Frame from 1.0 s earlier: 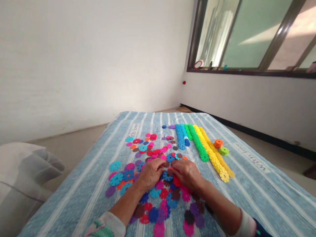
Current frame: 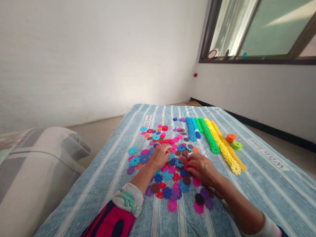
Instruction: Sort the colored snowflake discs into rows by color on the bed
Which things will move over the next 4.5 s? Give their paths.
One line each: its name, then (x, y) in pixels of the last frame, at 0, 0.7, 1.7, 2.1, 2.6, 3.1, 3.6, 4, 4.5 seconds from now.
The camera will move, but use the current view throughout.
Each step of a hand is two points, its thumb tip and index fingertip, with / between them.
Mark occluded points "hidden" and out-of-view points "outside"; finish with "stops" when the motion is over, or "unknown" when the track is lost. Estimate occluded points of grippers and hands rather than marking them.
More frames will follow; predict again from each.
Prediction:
dark blue snowflake disc: (173, 161) (175, 161) (178, 158) (182, 156) (182, 158) (200, 136) stops
left hand: (168, 154)/(173, 152) (171, 161)/(174, 161) (175, 157)/(177, 157) (181, 159)/(181, 159) (181, 160)/(180, 159) (177, 157)/(177, 160) stops
right hand: (187, 168)/(187, 171) (185, 177)/(183, 176) (185, 163)/(185, 165) (182, 159)/(181, 159) (186, 156)/(183, 158) (202, 136)/(200, 136) (199, 137)/(197, 136) (199, 137)/(197, 133) (196, 142)/(194, 140)

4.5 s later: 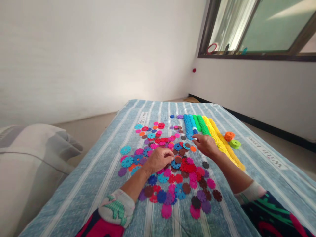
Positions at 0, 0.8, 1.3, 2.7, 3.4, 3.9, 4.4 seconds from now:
dark blue snowflake disc: (161, 196) (161, 196) (161, 197) (155, 176) (196, 134) stops
dark blue snowflake disc: (153, 180) (153, 180) (153, 180) (154, 177) (196, 134) stops
left hand: (173, 159)/(174, 161) (170, 156)/(171, 157) (169, 156)/(171, 157) (167, 152)/(167, 153) stops
right hand: (193, 140)/(191, 138) (162, 201)/(165, 194) (163, 202)/(161, 195) (157, 177)/(161, 176) (197, 137)/(198, 137) (197, 137)/(196, 134) (198, 137)/(196, 134)

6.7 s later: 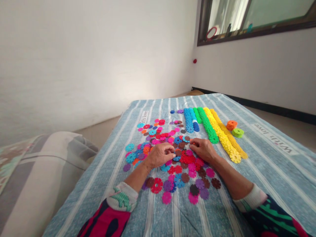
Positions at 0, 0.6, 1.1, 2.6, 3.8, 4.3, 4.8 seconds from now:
dark blue snowflake disc: (173, 188) hidden hidden (206, 147) (212, 147) (206, 153) (180, 148)
pile of mixed-color snowflake discs: (169, 161) (169, 161) (169, 161) (168, 148) (156, 147) (154, 145) (158, 144)
left hand: (174, 156)/(175, 154) (172, 154)/(174, 153) (172, 152)/(174, 153) (174, 160)/(178, 154) (203, 157)/(204, 158) (163, 181)/(168, 169) (162, 143)/(163, 139)
right hand: (190, 146)/(190, 147) (171, 194)/(175, 186) (172, 186)/(174, 185) (209, 149)/(208, 157) (214, 149)/(212, 157) (208, 154)/(207, 164) (181, 148)/(184, 157)

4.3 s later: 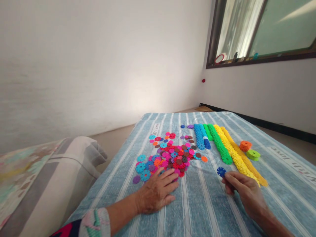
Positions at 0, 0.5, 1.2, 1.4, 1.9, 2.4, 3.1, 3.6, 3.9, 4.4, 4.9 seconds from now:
dark blue snowflake disc: (221, 172) (193, 163) (190, 159) (189, 159) (189, 160) (190, 158) (190, 160) (189, 159) (189, 159) (189, 158) (189, 155)
dark blue snowflake disc: hidden hidden hidden hidden hidden hidden hidden hidden (162, 138) (163, 136) (188, 154)
pile of mixed-color snowflake discs: (167, 157) (168, 156) (168, 152) (168, 152) (168, 152) (170, 145) (168, 144) (168, 138) stops
left hand: (175, 197)/(181, 184) (174, 156)/(175, 151) (157, 172)/(158, 157) (166, 160)/(165, 150) (174, 149)/(174, 143) (170, 159)/(171, 154) (176, 162)/(181, 157) (159, 136)/(160, 138) (162, 139)/(162, 138) (166, 134)/(163, 135) (188, 152)/(189, 153)
right hand: (224, 173)/(223, 184) (195, 163)/(197, 173) (191, 159)/(195, 170) (191, 159)/(195, 170) (192, 158)/(194, 169) (191, 157)/(195, 169) (192, 159)/(194, 170) (191, 157)/(195, 169) (191, 157)/(195, 169) (191, 157)/(195, 168) (191, 155)/(193, 164)

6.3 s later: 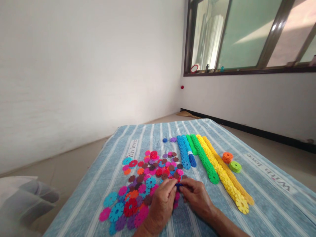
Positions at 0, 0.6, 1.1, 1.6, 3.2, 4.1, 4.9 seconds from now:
dark blue snowflake disc: (178, 186) (196, 164) (195, 165) (194, 164) hidden hidden hidden
dark blue snowflake disc: (178, 186) (196, 164) (195, 164) (194, 163) hidden hidden hidden
small stack of dark blue discs: (165, 140) (165, 140) (165, 140) (165, 140) (163, 143) (164, 141) (192, 165)
left hand: (175, 187)/(181, 181) (187, 208)/(195, 206) (188, 209)/(194, 207) (191, 210)/(193, 209) unknown
right hand: (180, 187)/(176, 186) (198, 164)/(195, 166) (198, 165)/(194, 161) (198, 166)/(193, 160) (161, 141)/(163, 139) (161, 143)/(163, 142) (198, 167)/(194, 167)

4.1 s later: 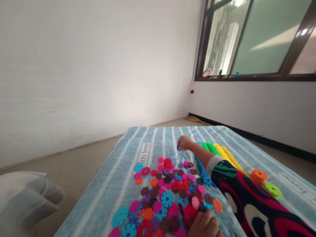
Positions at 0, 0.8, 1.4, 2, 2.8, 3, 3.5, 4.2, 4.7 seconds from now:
small stack of dark blue discs: (179, 147) (216, 179) (217, 178) (220, 183) stops
pile of mixed-color snowflake discs: (163, 199) (163, 199) (163, 199) (163, 199) (160, 197) (159, 195) (159, 196) (163, 189) (164, 187)
right hand: (176, 148)/(177, 148) (223, 183)/(217, 183) (222, 182)/(214, 179) (211, 199)/(209, 207) (210, 205)/(209, 214) (209, 204)/(207, 213) (209, 204)/(208, 214) (209, 205)/(208, 214) (208, 205)/(207, 211)

